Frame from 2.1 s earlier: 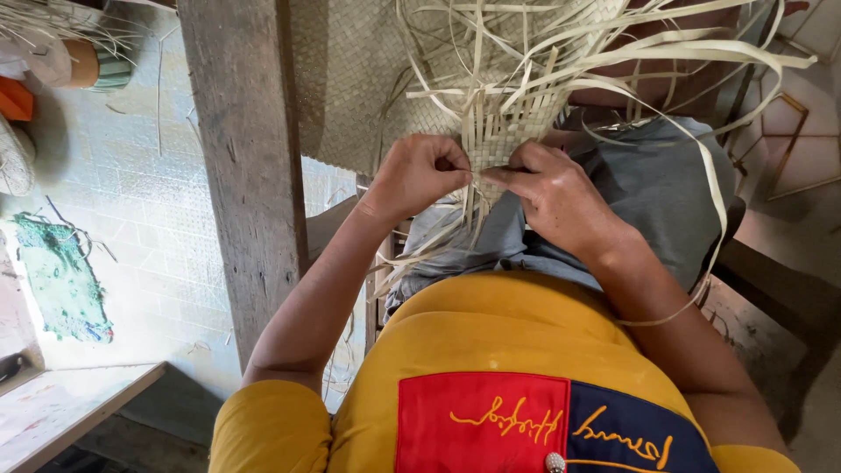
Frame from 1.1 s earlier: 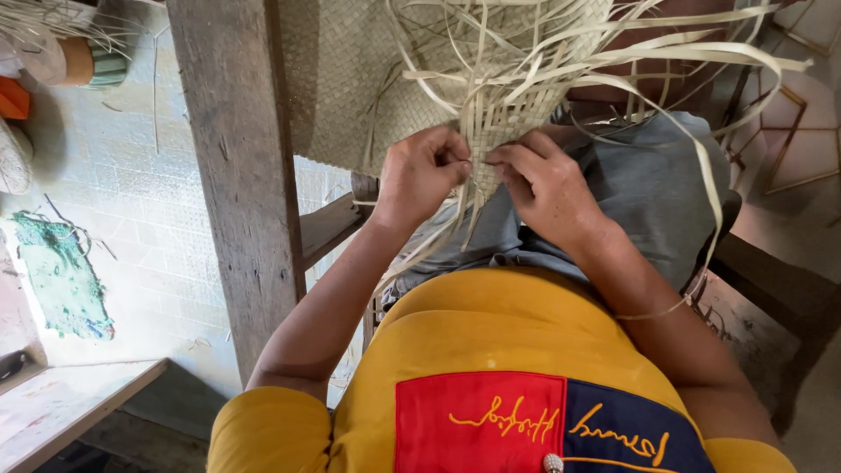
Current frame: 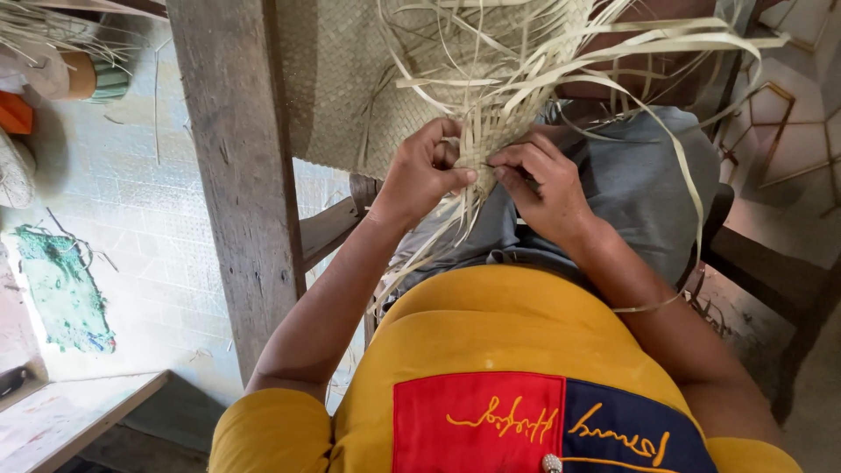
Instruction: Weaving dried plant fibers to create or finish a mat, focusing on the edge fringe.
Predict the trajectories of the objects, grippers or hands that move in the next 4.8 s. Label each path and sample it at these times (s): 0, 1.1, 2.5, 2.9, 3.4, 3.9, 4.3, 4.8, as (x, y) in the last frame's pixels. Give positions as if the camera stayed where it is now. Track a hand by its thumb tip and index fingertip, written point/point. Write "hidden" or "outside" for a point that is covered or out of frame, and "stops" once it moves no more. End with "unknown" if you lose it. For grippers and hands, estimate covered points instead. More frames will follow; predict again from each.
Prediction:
woven straw mat with loose fringe: (427, 66) (428, 79) (413, 72) (413, 66) (415, 71) (415, 74) stops
left hand: (470, 173)/(468, 136) (494, 175)/(496, 177) (450, 179)/(444, 175) (462, 193)/(460, 166) (440, 171)/(435, 159) stops
right hand: (498, 158)/(492, 157) (514, 183)/(511, 186) (466, 178)/(472, 177) (444, 188)/(465, 193) (482, 183)/(482, 183) (475, 172)/(467, 173) (473, 175)/(465, 175) (470, 175)/(459, 182)

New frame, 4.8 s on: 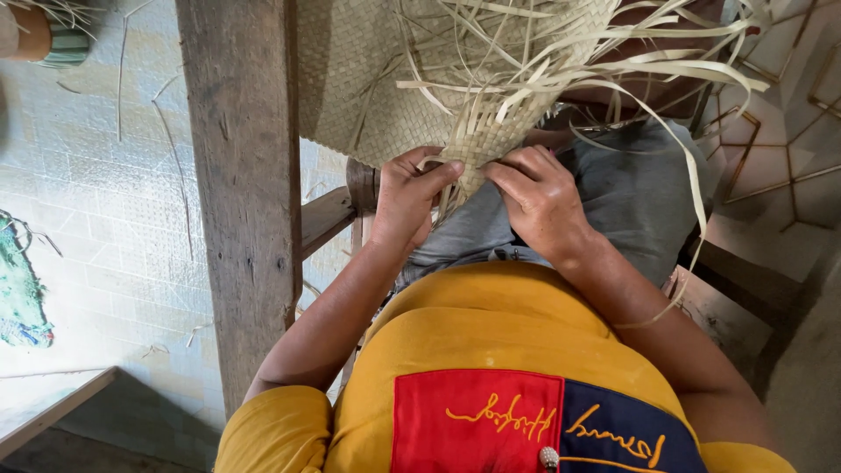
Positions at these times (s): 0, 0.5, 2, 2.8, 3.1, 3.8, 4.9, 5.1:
woven straw mat with loose fringe: (438, 60) (439, 62) (446, 59) (447, 60) (451, 59) (454, 59) (449, 64) (448, 64)
left hand: (460, 166)/(450, 155) (462, 166)/(451, 157) (476, 167)/(474, 164) (470, 171)/(469, 167) (473, 171)/(472, 169) (477, 169)/(476, 163) (475, 167)/(475, 157) (480, 167)/(478, 155)
right hand: (494, 166)/(483, 172) (499, 167)/(484, 172) (495, 169)/(488, 169) (496, 168)/(486, 163) (498, 171)/(488, 163) (503, 167)/(493, 160) (506, 169)/(500, 154) (507, 165)/(503, 154)

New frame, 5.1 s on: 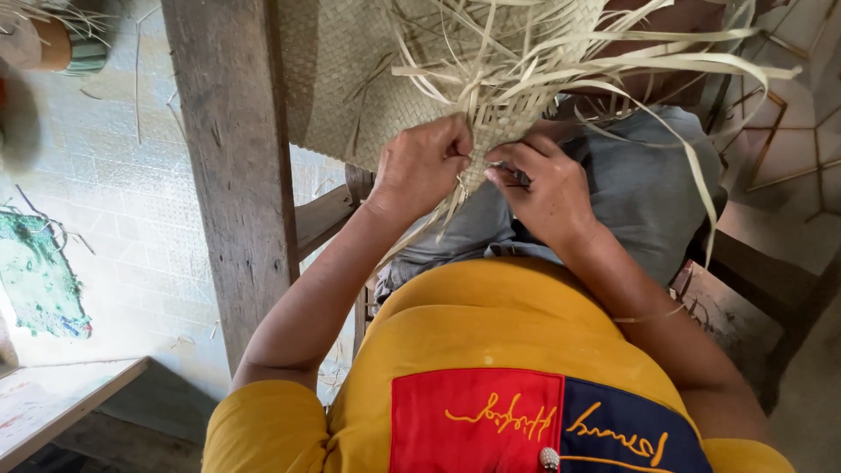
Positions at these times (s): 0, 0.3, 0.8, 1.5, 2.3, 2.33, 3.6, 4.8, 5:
woven straw mat with loose fringe: (427, 60) (430, 60) (430, 58) (432, 60) (427, 60) (428, 59) (434, 49) (439, 35) outside
small weaving pick with pink cord: (510, 172) (510, 177) (512, 179) (518, 184) (524, 190) (521, 191) hidden (538, 219) hidden
left hand: (466, 164)/(464, 152) (458, 158)/(463, 148) (460, 164)/(451, 124) (481, 168)/(475, 136) (477, 165)/(462, 155) (477, 167)/(463, 156) (478, 177)/(456, 84) (448, 152)/(431, 126) (454, 163)/(446, 160)
right hand: (493, 162)/(488, 150) (491, 166)/(487, 156) (491, 168)/(489, 161) (495, 171)/(493, 173) (500, 175)/(499, 169) (497, 175)/(495, 170) (495, 179)/(499, 169) (511, 179)/(508, 200) (519, 191)/(519, 199)

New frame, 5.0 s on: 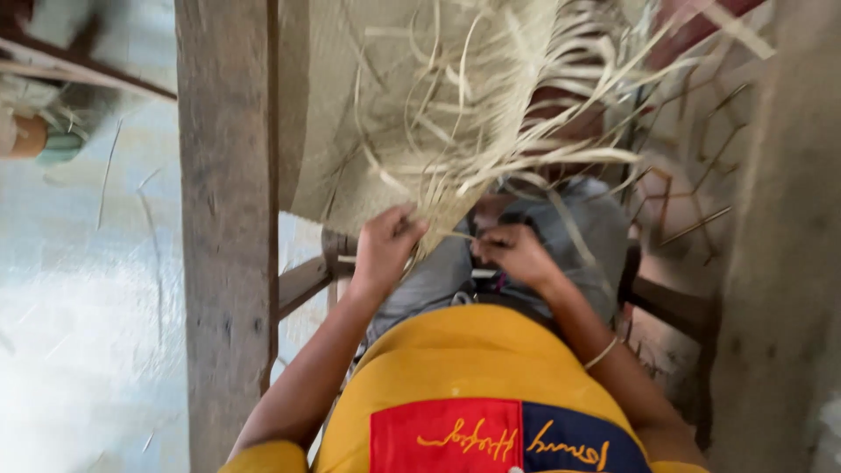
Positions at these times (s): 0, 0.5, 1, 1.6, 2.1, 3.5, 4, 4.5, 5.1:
woven straw mat with loose fringe: (405, 105) (429, 88) (446, 87) (434, 86) (472, 44) (522, 96) (489, 147) (461, 130) (457, 144)
left hand: (425, 222)/(418, 221) (401, 295)/(412, 284) (325, 272)/(343, 257) (341, 240)/(364, 229) (286, 81)/(296, 95) (578, 82)/(560, 92) (477, 105)/(509, 75) (494, 393)/(530, 407) (466, 189)/(468, 151)
right hand: (478, 246)/(479, 253) (606, 185)/(615, 185) (663, 138)/(678, 134) (489, 201)/(489, 153) (608, 301)/(595, 308) (691, 265)/(706, 265) (663, 131)/(674, 117) (621, 125)/(628, 136) (560, 205)/(555, 205)

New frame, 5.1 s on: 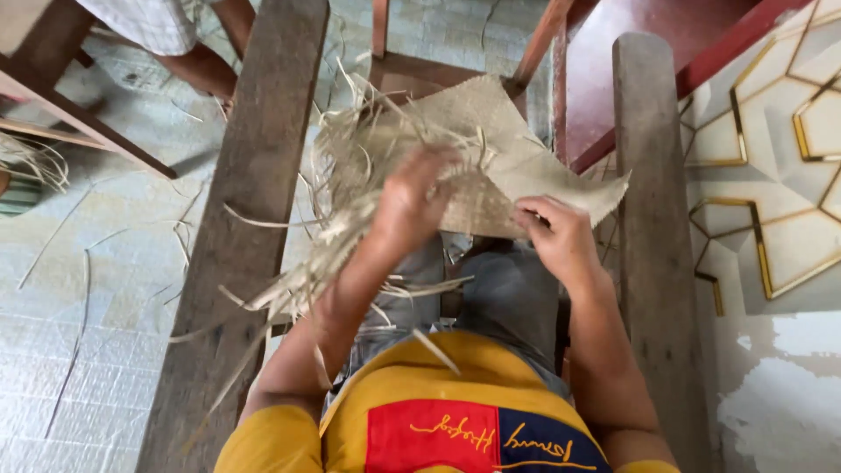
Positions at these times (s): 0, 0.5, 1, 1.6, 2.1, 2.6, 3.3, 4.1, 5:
woven straw mat with loose fringe: (453, 164) (468, 153) (467, 133) (462, 143) (442, 137) (446, 137) (447, 142) (443, 133) (462, 141)
left hand: (459, 192)/(463, 162) (448, 145)/(438, 139) (470, 150)/(458, 146) (471, 161)/(457, 179) (471, 214)/(467, 196) (471, 205)/(461, 199) (412, 206)/(405, 200) (411, 215)/(448, 203) (454, 203)/(451, 198)
right hand: (517, 211)/(514, 209) (523, 148)/(523, 139) (469, 174)/(477, 175) (457, 281)/(465, 286) (562, 98)/(534, 95) (469, 171)/(481, 168) (477, 196)/(481, 189) (494, 193)/(494, 198) (488, 201)/(484, 198)

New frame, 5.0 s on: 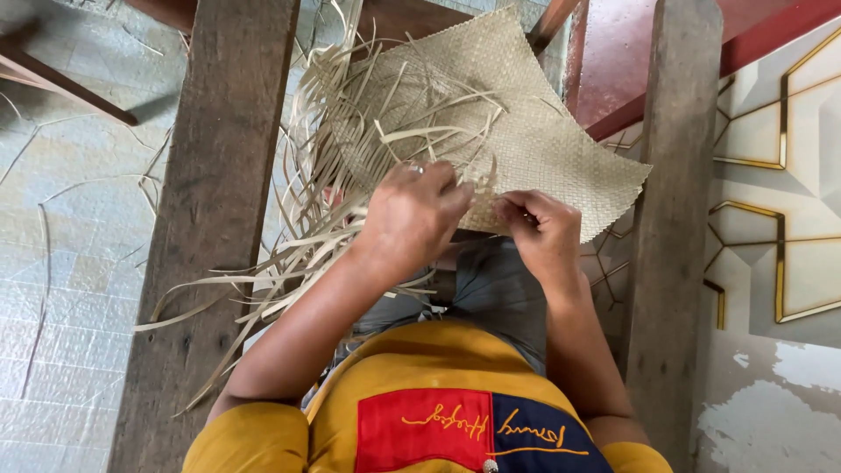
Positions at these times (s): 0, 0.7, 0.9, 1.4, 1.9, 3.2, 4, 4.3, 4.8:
woven straw mat with loose fringe: (480, 131) (482, 136) (481, 130) (483, 131) (487, 126) (488, 129) (491, 124) stops
small weaving pick with pink cord: hidden hidden hidden hidden hidden (518, 251) (528, 223) (533, 225) (540, 222)
left hand: (465, 207)/(461, 201) (472, 191)/(474, 182) (475, 209)/(480, 195) (466, 194)/(475, 185) (455, 175)/(462, 177) (499, 175)/(495, 180) (492, 202)/(487, 195) (491, 204)/(492, 201) (501, 206)/(501, 200)
right hand: (503, 203)/(499, 201) (496, 209)/(495, 209) (493, 210)/(493, 210) (495, 190)/(502, 160) (488, 202)/(489, 189) (495, 221)/(485, 211) (493, 210)/(494, 206) (500, 214)/(499, 214) (507, 215)/(506, 214)

